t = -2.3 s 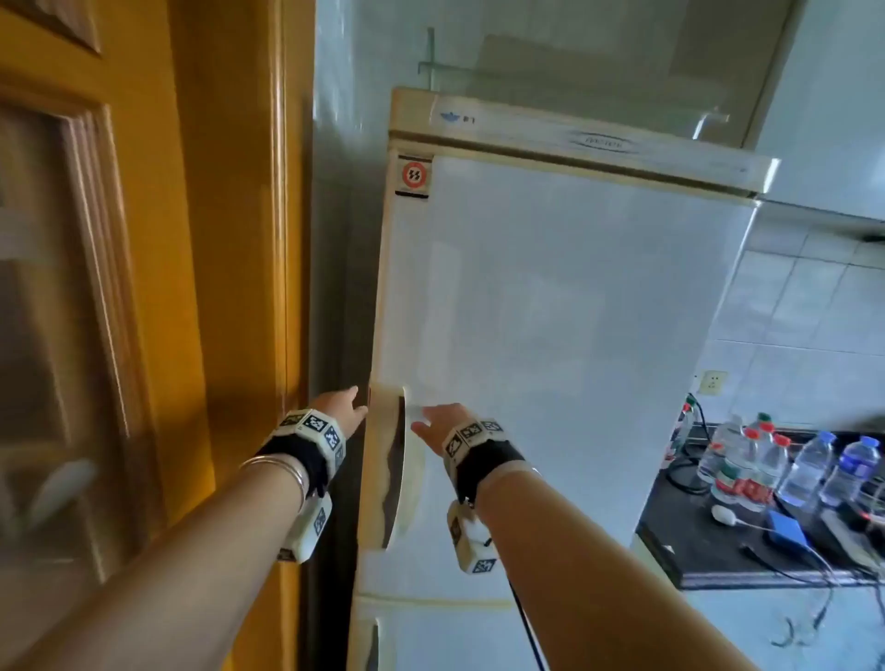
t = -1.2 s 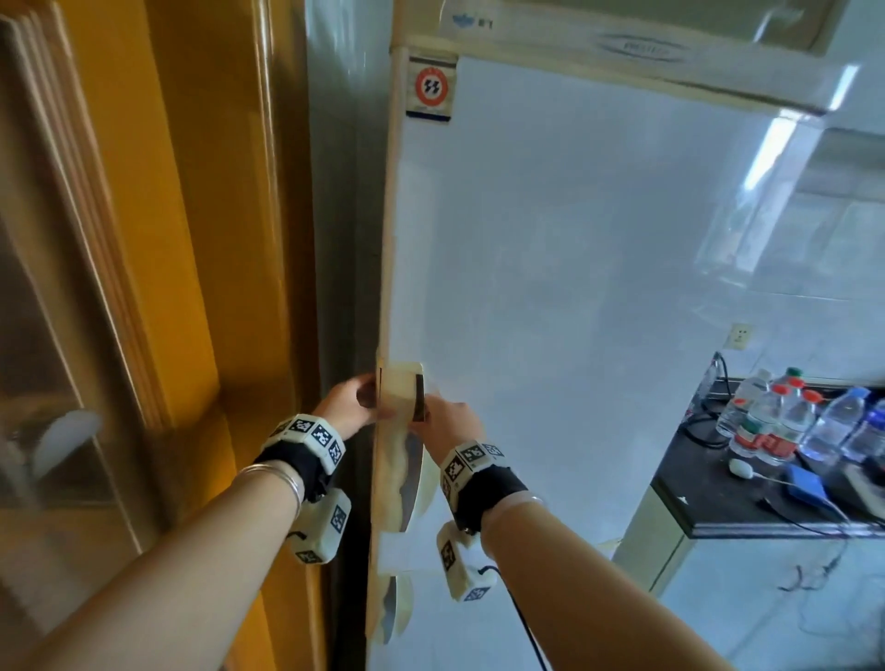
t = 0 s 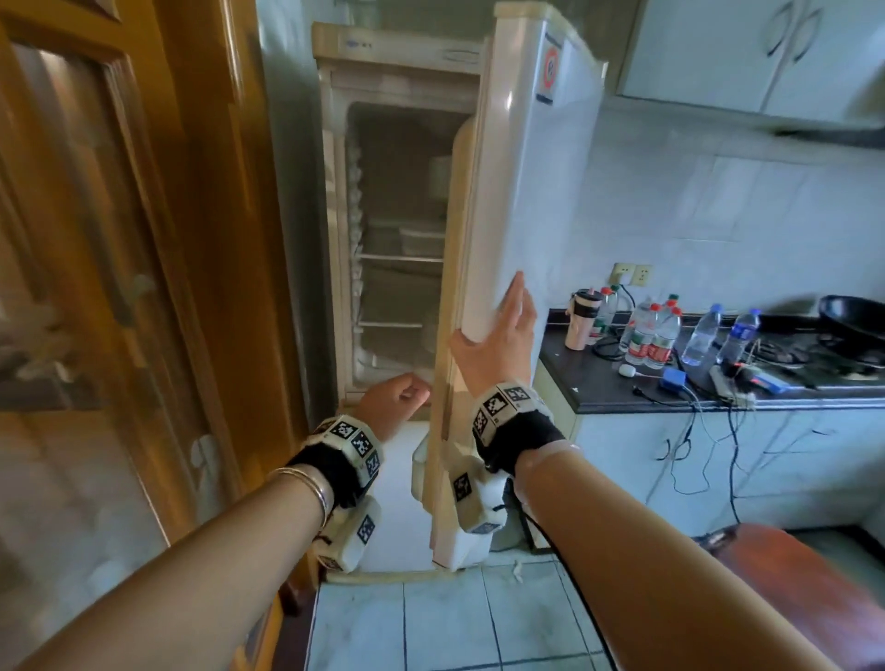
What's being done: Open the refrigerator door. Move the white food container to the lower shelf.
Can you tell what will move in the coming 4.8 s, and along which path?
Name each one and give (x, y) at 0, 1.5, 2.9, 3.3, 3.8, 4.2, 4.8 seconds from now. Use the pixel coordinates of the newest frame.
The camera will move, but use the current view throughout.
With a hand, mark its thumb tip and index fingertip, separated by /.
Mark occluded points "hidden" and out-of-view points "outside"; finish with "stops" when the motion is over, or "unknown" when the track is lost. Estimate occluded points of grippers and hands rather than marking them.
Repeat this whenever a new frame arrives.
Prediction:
white refrigerator door: (514, 277) (670, 298) stops
left hand: (425, 389)/(431, 390) (418, 384)/(423, 373) (405, 239)/(410, 228) (414, 229)/(406, 228) (408, 227)/(404, 228) (403, 228)/(398, 228) (403, 235)/(397, 218)
right hand: (460, 332)/(521, 272) (501, 382)/(511, 361) (457, 242)/(462, 233) (459, 224)/(467, 223) (457, 231)/(464, 231) (452, 228)/(459, 228) (452, 228)/(457, 238)

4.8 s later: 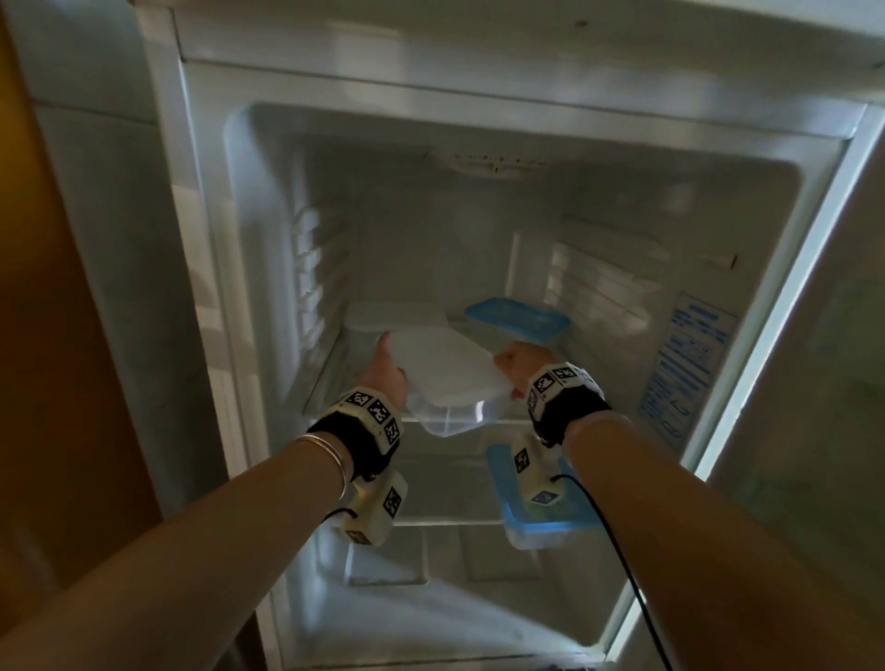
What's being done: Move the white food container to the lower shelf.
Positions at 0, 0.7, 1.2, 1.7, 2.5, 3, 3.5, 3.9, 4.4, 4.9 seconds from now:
white-lidded food container: (442, 375) (412, 382) (408, 391) (395, 444) (391, 523) (388, 479) (380, 471) (374, 469) (367, 464) (365, 475)
left hand: (399, 370)/(388, 333) (375, 374)/(365, 369) (365, 387)/(350, 372) (348, 439)/(336, 407) (355, 525)/(347, 500) (357, 483)/(351, 462) (365, 472)/(354, 456) (364, 505)/(363, 470) (352, 488)/(358, 457) (360, 497)/(368, 462)
right hand: (494, 354)/(501, 365) (448, 372)/(448, 398) (451, 384)/(445, 399) (450, 436)/(448, 441) (438, 516)/(447, 513) (422, 484)/(427, 478) (397, 484)/(418, 459) (389, 512)/(412, 460) (384, 500)/(414, 450) (407, 484)/(422, 457)

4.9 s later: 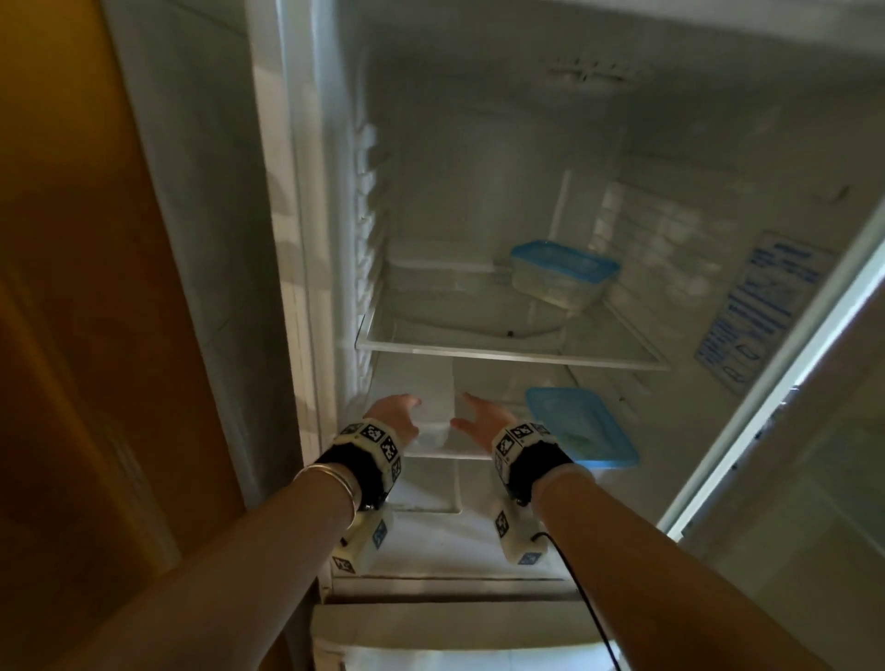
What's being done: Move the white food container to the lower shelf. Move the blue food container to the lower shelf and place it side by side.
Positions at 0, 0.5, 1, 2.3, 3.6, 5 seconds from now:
shallow white-lidded food container: (440, 266) (440, 266) (440, 266) (455, 277) (403, 271) (417, 290)
left hand: (411, 428)/(416, 397) (446, 384)/(455, 358) (462, 268)/(457, 259) (435, 290)/(431, 266) (476, 288)/(466, 287) unknown
right hand: (456, 419)/(467, 395) (480, 393)/(487, 376) (498, 287)/(514, 280) (475, 279)/(479, 294) (540, 281)/(541, 281) (590, 284)/(593, 283)

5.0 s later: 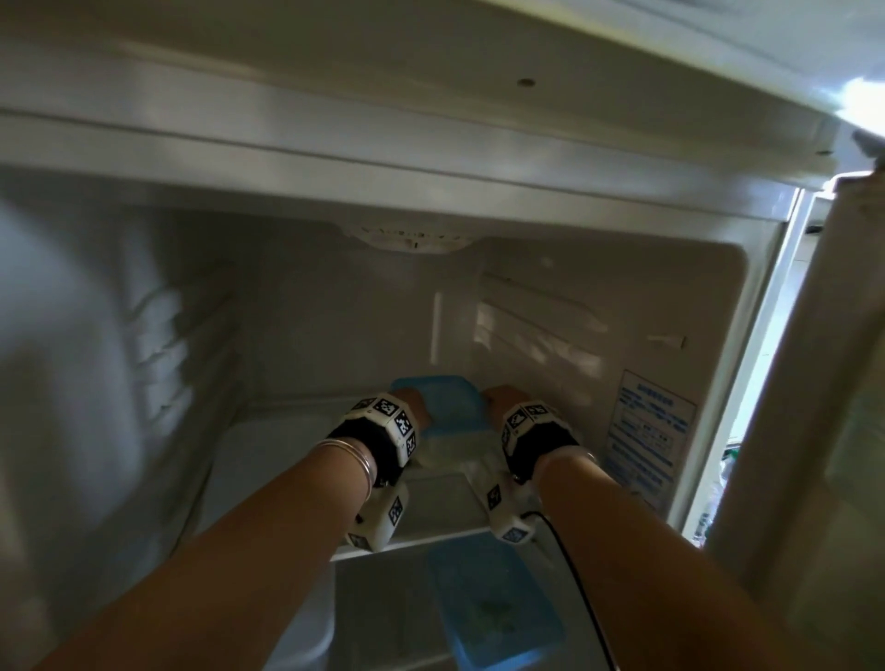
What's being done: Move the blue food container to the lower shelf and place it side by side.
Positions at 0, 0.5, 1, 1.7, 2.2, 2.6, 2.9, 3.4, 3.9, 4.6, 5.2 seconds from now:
shallow white-lidded food container: (270, 463) (270, 463) (270, 463) (281, 468) (294, 495) (292, 629) outside outside (275, 601) (268, 583) (253, 611)
blue-lidded food container: (445, 414) (449, 445) (434, 467) (452, 467) stops
right hand: (476, 415)/(480, 410) (490, 462)/(489, 441) (471, 438)/(469, 419) (302, 471)/(344, 465) (295, 505)/(344, 489) outside/(351, 617) outside outside (305, 618)/(334, 571) (302, 581)/(337, 548) (392, 600)/(398, 579)

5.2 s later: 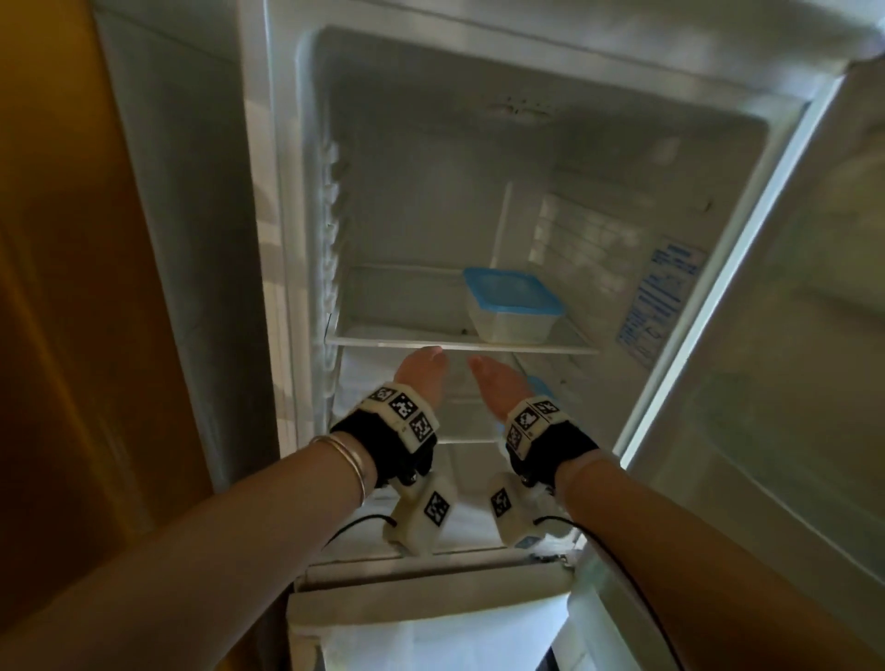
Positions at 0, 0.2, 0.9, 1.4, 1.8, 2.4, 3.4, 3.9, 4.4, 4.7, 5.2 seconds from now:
blue-lidded food container: (512, 304) (512, 304) (512, 300) (519, 304) (507, 366) (467, 417) (455, 413) (455, 418) (453, 408) (449, 395) (448, 386)
left hand: (432, 359)/(430, 359) (457, 330)/(455, 328) (488, 290)/(483, 312) (486, 301)/(478, 314) (467, 362)/(464, 373) (434, 417)/(429, 422) (421, 417)/(428, 427) (426, 420)/(427, 422) (433, 428)/(434, 407) (430, 414)/(438, 402) (436, 404)/(440, 400)
right hand: (474, 357)/(473, 359) (525, 322)/(520, 336) (545, 287)/(547, 298) (558, 296)/(552, 301) (547, 352)/(536, 362) (503, 416)/(494, 427) (490, 403)/(499, 412) (472, 435)/(490, 414) (473, 437)/(478, 410) (470, 424)/(474, 399) (470, 416)/(472, 391)

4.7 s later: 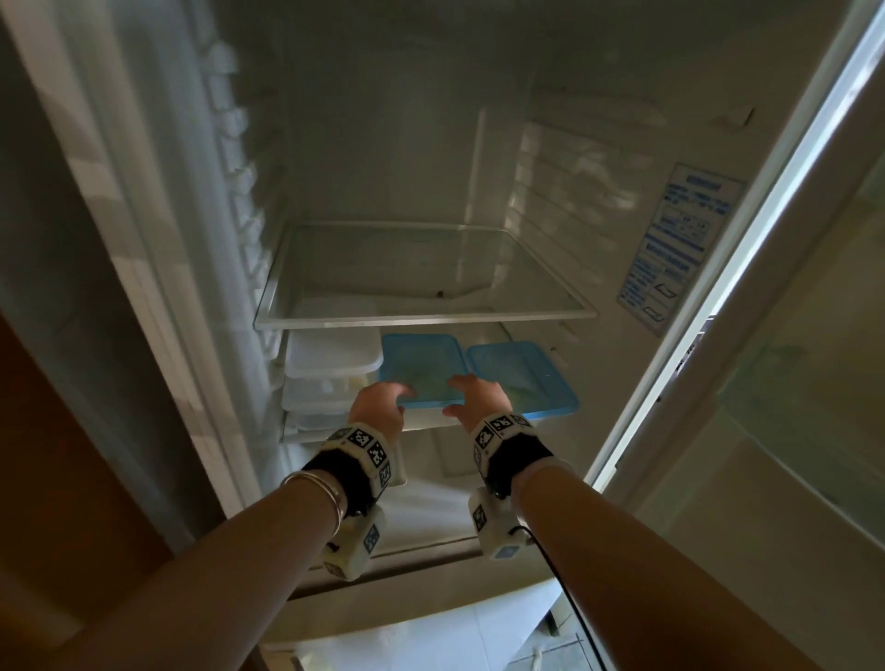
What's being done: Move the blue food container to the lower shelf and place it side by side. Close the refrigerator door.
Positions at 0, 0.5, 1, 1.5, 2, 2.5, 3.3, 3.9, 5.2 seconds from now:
white refrigerator door: (781, 401) (781, 401) (781, 401) (781, 401) (781, 401) (781, 401) (781, 401) (781, 401) outside
blue-lidded food container: (521, 382) (521, 382) (520, 379) (518, 373) (506, 358) (506, 358) (508, 370) stops
left hand: (397, 401)/(407, 385) (404, 388)/(410, 383) (436, 384)/(431, 372) (440, 383)/(438, 370) (441, 386)/(440, 370) (439, 387)/(440, 371) (425, 458)/(430, 430) outside/(445, 615) outside
right hand: (446, 409)/(450, 378) (446, 399)/(447, 368) (496, 402)/(504, 377) (494, 417)/(497, 373) (481, 395)/(480, 361) (482, 393)/(480, 364) (491, 467)/(500, 437) outside/(549, 635) unknown

